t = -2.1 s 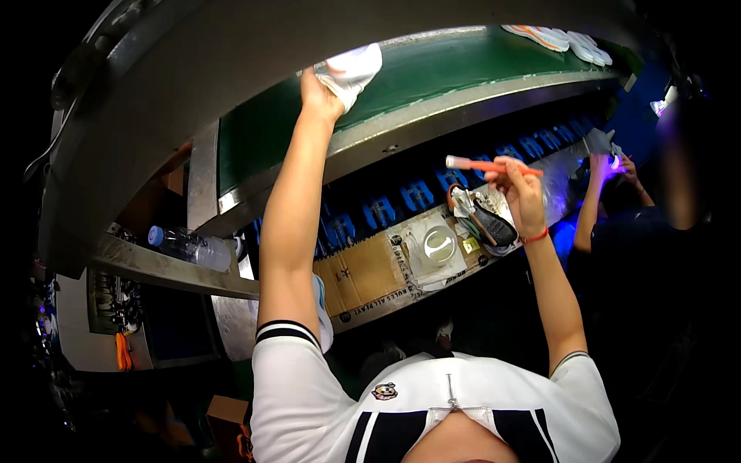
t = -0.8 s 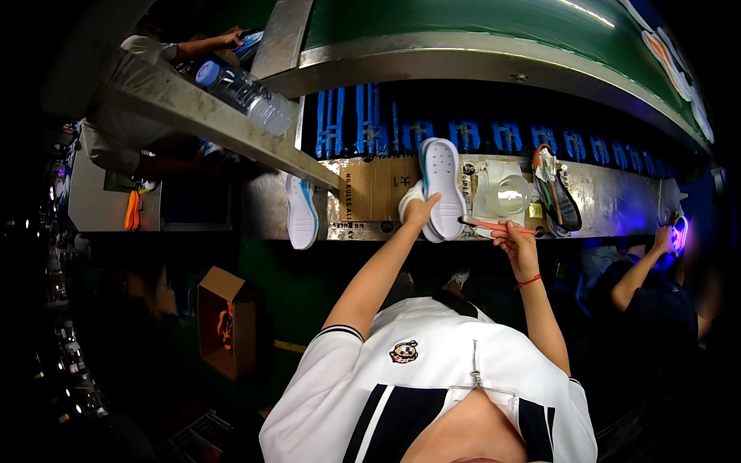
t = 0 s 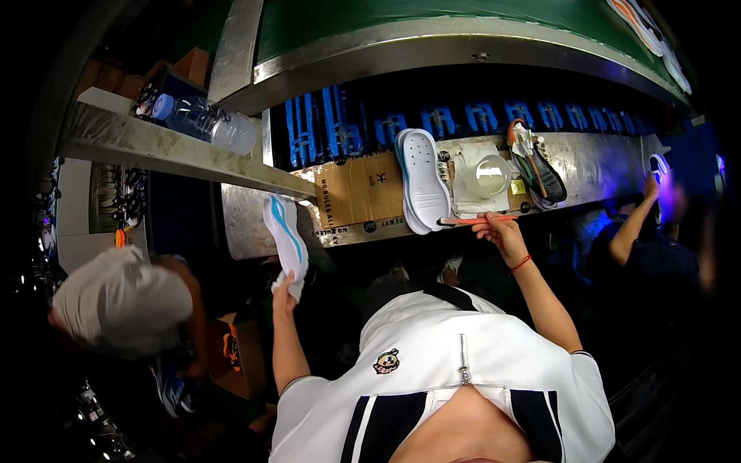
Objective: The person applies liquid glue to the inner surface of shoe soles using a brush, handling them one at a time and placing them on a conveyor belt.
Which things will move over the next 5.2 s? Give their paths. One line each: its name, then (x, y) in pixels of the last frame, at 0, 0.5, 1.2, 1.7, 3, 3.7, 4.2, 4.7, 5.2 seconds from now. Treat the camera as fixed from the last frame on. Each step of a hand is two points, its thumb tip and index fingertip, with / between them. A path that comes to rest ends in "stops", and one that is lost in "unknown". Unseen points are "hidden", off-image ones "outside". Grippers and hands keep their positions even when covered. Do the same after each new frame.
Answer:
orange-handled glue brush: (477, 220) (483, 222) (509, 212) (512, 174) (506, 177) (468, 185) (527, 148) (510, 168) (522, 166)
white shoe sole with blue trim: (423, 179) (423, 179) (422, 183) (394, 178) (448, 184) (448, 205) (433, 191) (412, 184) (412, 189)
white shoe sole with blue trim: (286, 241) (343, 199) (423, 194) stops
left hand: (292, 272)/(291, 263) (341, 234)/(339, 224) (410, 150)/(415, 154) (369, 218)/(388, 188) (434, 189)/(445, 186) (427, 195)/(458, 209) (423, 207)/(434, 191) (434, 205)/(422, 175) (441, 205)/(420, 168)
right hand: (490, 214)/(479, 218) (494, 217)/(483, 220) (522, 209)/(510, 210) (516, 168)/(511, 170) (516, 165)/(506, 169) (476, 173)/(465, 181) (538, 141)/(524, 146) (518, 164)/(509, 162) (532, 162)/(522, 160)

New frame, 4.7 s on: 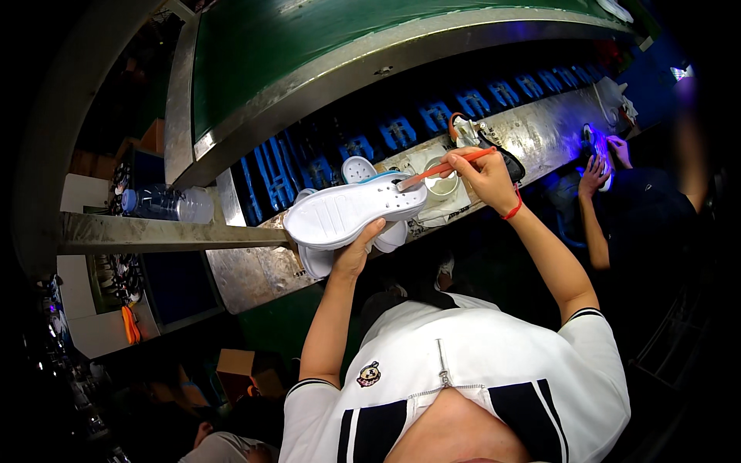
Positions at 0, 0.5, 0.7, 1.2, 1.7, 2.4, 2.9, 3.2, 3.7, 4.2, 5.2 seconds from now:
orange-handled glue brush: (446, 167) (454, 161) (447, 176) (444, 142) (529, 120) (478, 193) (469, 167) (459, 168) (472, 164) (464, 161) (397, 186)
white shoe sole with blue trim: (355, 211) (355, 216) (362, 211) (355, 215) outside hidden hidden hidden hidden hidden hidden
white shoe sole with blue trim: (373, 199) (373, 199) (373, 199) (373, 199) (373, 199) (376, 202) (376, 201) (371, 203) (363, 205) (390, 209) (388, 217)
left hand: (382, 223)/(368, 198) (388, 223)/(361, 193) (390, 207)/(361, 180) (389, 213)/(363, 189) outside (377, 186)/(379, 183) (352, 191)/(365, 178) (349, 208)/(365, 192) (363, 233)/(358, 209) (372, 209)/(400, 207) (367, 210)/(401, 214)
right hand: (452, 160)/(445, 161) (463, 155)/(455, 156) (457, 168)/(447, 171) (451, 138)/(440, 136) (557, 116)/(531, 114) (491, 185)/(479, 189) (473, 160)/(468, 164) (459, 161)/(457, 165) (479, 157)/(471, 160) (474, 151)/(462, 157) (397, 180)/(393, 183)

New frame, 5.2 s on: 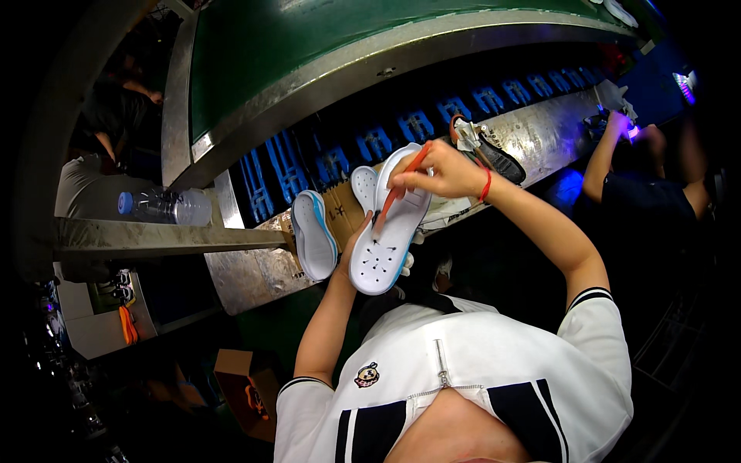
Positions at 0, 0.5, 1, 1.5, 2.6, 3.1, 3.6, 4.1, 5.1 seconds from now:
orange-handled glue brush: (401, 189) (448, 142) (434, 171) (455, 158) (531, 120) (496, 201) (483, 186) (465, 168) (465, 151)
white shoe sole with blue trim: (390, 220) (400, 219) (362, 208) (353, 212) (303, 70) hidden hidden hidden hidden
white shoe sole with blue trim: (367, 192) (367, 192) (367, 192) (367, 192) (367, 192) (383, 212) (371, 188) (375, 204) (392, 213)
left hand: (368, 212)/(402, 217) (379, 218)/(422, 221) (385, 225)/(375, 197) (387, 223)/(372, 195) (369, 71)/(341, 48) (387, 184)/(402, 176) (368, 210)/(354, 184) (342, 232)/(369, 215) (365, 212)/(403, 211)
right hand: (400, 183)/(396, 186) (457, 127)/(448, 137) (445, 162)/(435, 164) (464, 149)/(456, 151) (557, 118)/(533, 114) (507, 192)/(495, 195) (487, 180)/(479, 182) (467, 163)/(465, 164) (479, 137)/(466, 147)

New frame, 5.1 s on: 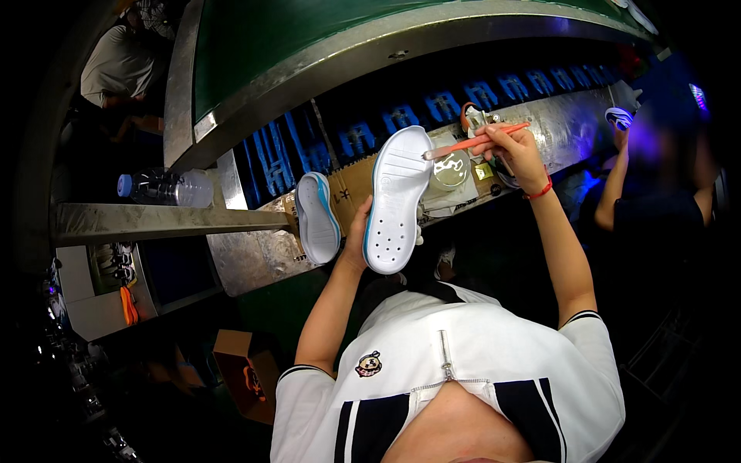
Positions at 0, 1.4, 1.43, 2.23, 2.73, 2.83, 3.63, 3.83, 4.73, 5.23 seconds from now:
orange-handled glue brush: (476, 140) (481, 171) (485, 172) (472, 180) (477, 171) (476, 170) (483, 175) (481, 169) (474, 160) (456, 156)
white shoe sole with blue trim: (397, 200) outside outside outside outside outside outside outside hidden hidden
white shoe sole with blue trim: (318, 218) hidden hidden (319, 216) (378, 196) (382, 195) (363, 167) (360, 184) (373, 204) (395, 216)
white shoe sole with blue trim: hidden hidden hidden (306, 224) (363, 206) (367, 205) (385, 214) stops
left hand: (370, 198)/(409, 198) outside (574, 6)/(578, 16) (307, 226)/(294, 219) (369, 210)/(354, 195) (375, 207)/(356, 189) (344, 173)/(353, 155) (357, 219)/(354, 190) (351, 211)/(374, 202) (366, 209)/(401, 210)
right hand: (491, 127)/(477, 136) (490, 167)/(478, 163) (491, 168)/(479, 165) (483, 175)/(472, 175) (487, 168)/(476, 167) (486, 167)/(475, 166) (491, 171)/(482, 170) (485, 166)/(479, 165) (473, 156)/(470, 158) (465, 146)/(455, 153)

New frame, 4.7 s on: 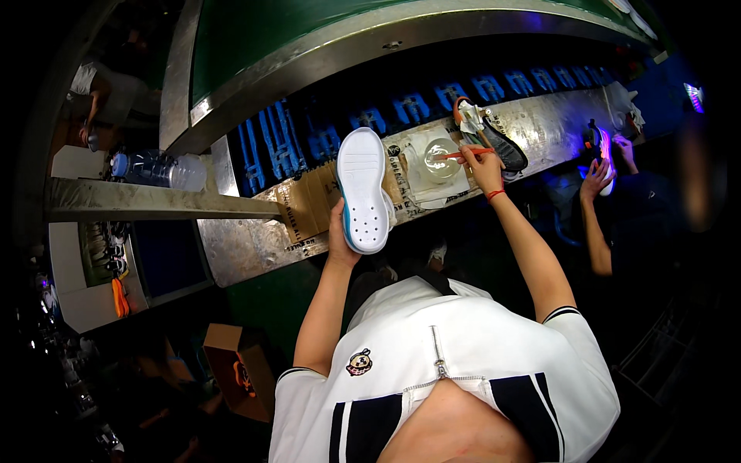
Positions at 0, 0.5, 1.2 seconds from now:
orange-handled glue brush: (465, 153) (446, 147) (446, 120)
white shoe sole with blue trim: (364, 191) (385, 202) (391, 199)
left hand: (341, 199)/(364, 191) (356, 196)/(391, 199) (356, 197)/(393, 196)
right hand: (464, 149)/(461, 151) (455, 136)/(446, 144) (448, 117)/(444, 115)

